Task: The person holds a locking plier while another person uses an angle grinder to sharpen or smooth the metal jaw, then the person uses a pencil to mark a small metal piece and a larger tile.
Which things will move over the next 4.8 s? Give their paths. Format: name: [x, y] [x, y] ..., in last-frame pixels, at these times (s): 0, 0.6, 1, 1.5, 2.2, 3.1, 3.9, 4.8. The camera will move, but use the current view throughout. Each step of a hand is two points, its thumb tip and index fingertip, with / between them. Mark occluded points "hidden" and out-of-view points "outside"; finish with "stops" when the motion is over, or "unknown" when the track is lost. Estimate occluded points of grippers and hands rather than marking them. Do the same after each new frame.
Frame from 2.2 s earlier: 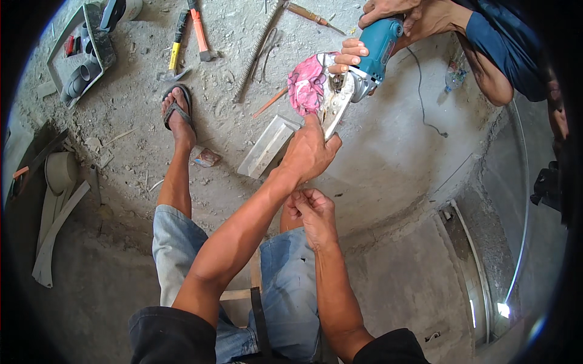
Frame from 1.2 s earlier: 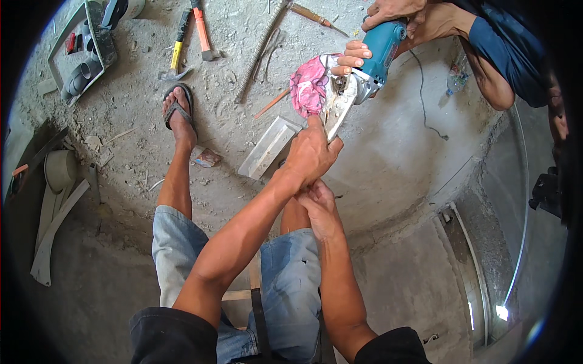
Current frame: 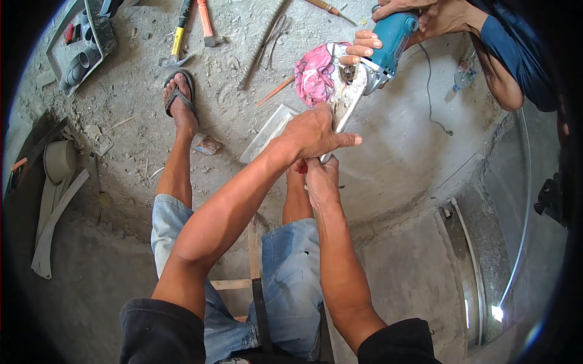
left hand: [358, 141]/[321, 120] [343, 115]/[339, 124] [336, 110]/[341, 127] [334, 112]/[339, 126] [336, 114]/[344, 119] [354, 137]/[330, 123] [348, 137]/[321, 124] [345, 136]/[320, 129]
right hand: [303, 146]/[301, 153] [315, 140]/[304, 154] [318, 140]/[300, 148] [324, 140]/[310, 145] [320, 146]/[321, 138] [304, 149]/[309, 137] [300, 143]/[306, 132] [306, 141]/[309, 137]

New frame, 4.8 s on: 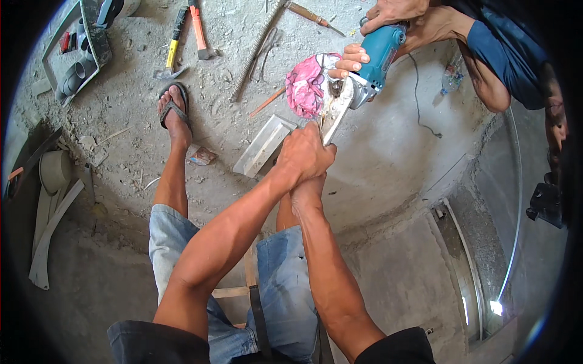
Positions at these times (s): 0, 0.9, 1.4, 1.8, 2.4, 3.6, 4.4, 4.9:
silver locking pliers: [330, 123] [326, 121] [326, 121] [325, 121] [327, 123] [347, 140] [329, 151] [329, 210]
left hand: [335, 145]/[311, 138] [329, 144]/[314, 136] [330, 144]/[315, 135] [330, 144]/[316, 135] [329, 146]/[313, 136] [340, 157]/[324, 145] [325, 162]/[313, 143] [313, 227]/[301, 221]
right hand: [299, 151]/[301, 147] [297, 185]/[287, 191] [300, 196]/[294, 196] [308, 192]/[297, 184] [305, 155]/[301, 151] [304, 156]/[306, 151] [288, 157]/[291, 153] [293, 254]/[283, 248]

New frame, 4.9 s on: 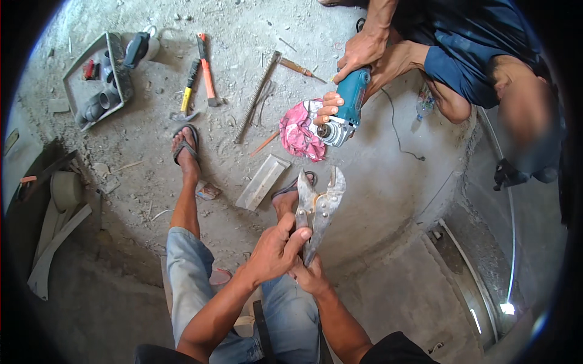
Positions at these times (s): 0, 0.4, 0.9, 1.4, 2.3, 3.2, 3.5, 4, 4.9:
silver locking pliers: [316, 220] [307, 279] [318, 316] [316, 348] [299, 347] [290, 337] [300, 335] [306, 330] [295, 284]
left hand: [305, 230]/[296, 228] [294, 301]/[288, 295] [306, 340]/[307, 333] outside/[328, 339] [327, 356]/[300, 332] [312, 341]/[295, 327] [290, 340]/[308, 319] [281, 325]/[317, 319] [291, 281]/[308, 268]
right hand: [291, 257]/[283, 256] [307, 318]/[297, 314] [332, 356]/[307, 352] outside outside/[305, 340] outside/[300, 345] outside/[314, 346] outside/[324, 342] [304, 316]/[302, 292]

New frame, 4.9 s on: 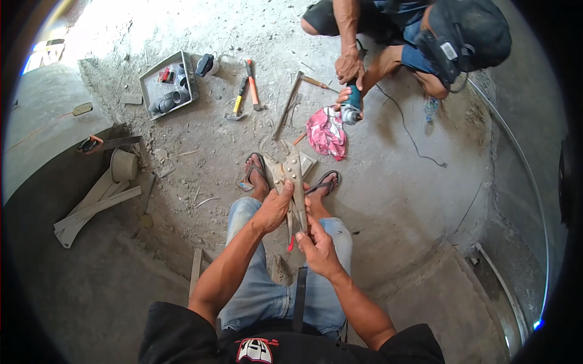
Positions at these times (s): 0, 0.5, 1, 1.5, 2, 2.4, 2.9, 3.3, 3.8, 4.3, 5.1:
silver locking pliers: [294, 195] [278, 138] [275, 118] [276, 126] [280, 130] [283, 131] [283, 132] [286, 133] [289, 133] [286, 135] [265, 123]
left hand: [287, 179]/[307, 188] [278, 133]/[282, 138] [276, 124]/[274, 116] [287, 132]/[266, 124] [290, 138]/[270, 128] [291, 141]/[273, 129] [291, 141]/[273, 129] [297, 139]/[282, 127] [298, 134]/[294, 128] [292, 129]/[296, 126] [261, 118]/[270, 109]
right hand: [300, 234]/[302, 213] [286, 166]/[286, 152] [286, 143]/[285, 131] [280, 152]/[282, 139] [272, 162]/[264, 143] [270, 165]/[263, 148] [271, 163]/[269, 156] [277, 163]/[276, 159] [288, 164]/[285, 166] [289, 167]/[281, 170] [285, 158]/[286, 145]

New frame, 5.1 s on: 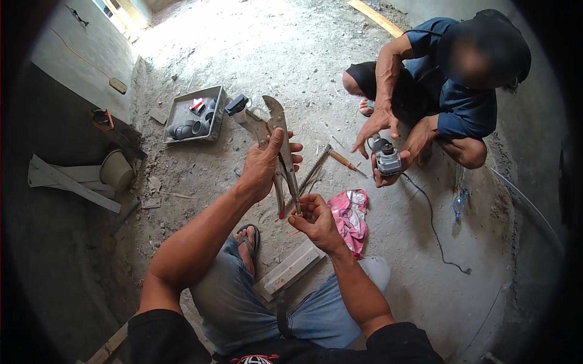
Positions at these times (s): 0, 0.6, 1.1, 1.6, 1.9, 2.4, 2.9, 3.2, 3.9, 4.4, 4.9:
left hand: [280, 131]/[292, 138] [287, 141]/[287, 131] [288, 139]/[285, 141] [289, 139]/[284, 146] [289, 142]/[281, 151] [287, 139]/[281, 144] [283, 134]/[278, 144] stops
right hand: [292, 217]/[297, 203] [300, 208]/[306, 201] [302, 205]/[308, 199] [305, 203]/[311, 198] [310, 200]/[314, 194] [308, 199]/[316, 190] [317, 193]/[313, 195] [321, 192]/[309, 199] [311, 197]/[311, 195] [320, 194]/[309, 198] [320, 191]/[311, 193]

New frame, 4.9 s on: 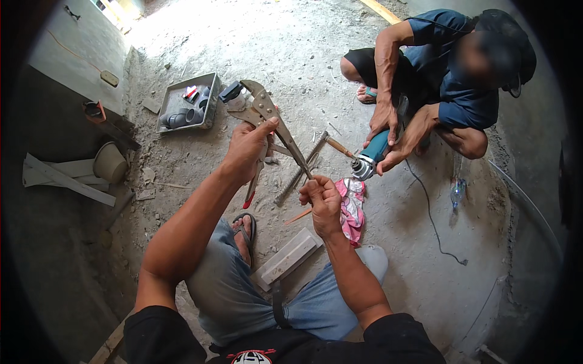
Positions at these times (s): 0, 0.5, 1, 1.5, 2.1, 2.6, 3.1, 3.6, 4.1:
left hand: [277, 119]/[275, 130] [278, 119]/[274, 131] [280, 121]/[279, 132] [282, 121]/[280, 132] [279, 121]/[276, 132] [279, 121]/[276, 131] [281, 124]/[277, 132] [285, 128]/[281, 134] [284, 129]/[281, 133]
right hand: [318, 178]/[309, 181] [318, 180]/[309, 184] [324, 176]/[309, 186] [321, 176]/[309, 184] [324, 176]/[309, 184] [314, 178]/[308, 181] [317, 178]/[309, 180] [313, 179]/[303, 188] [315, 184]/[300, 192]

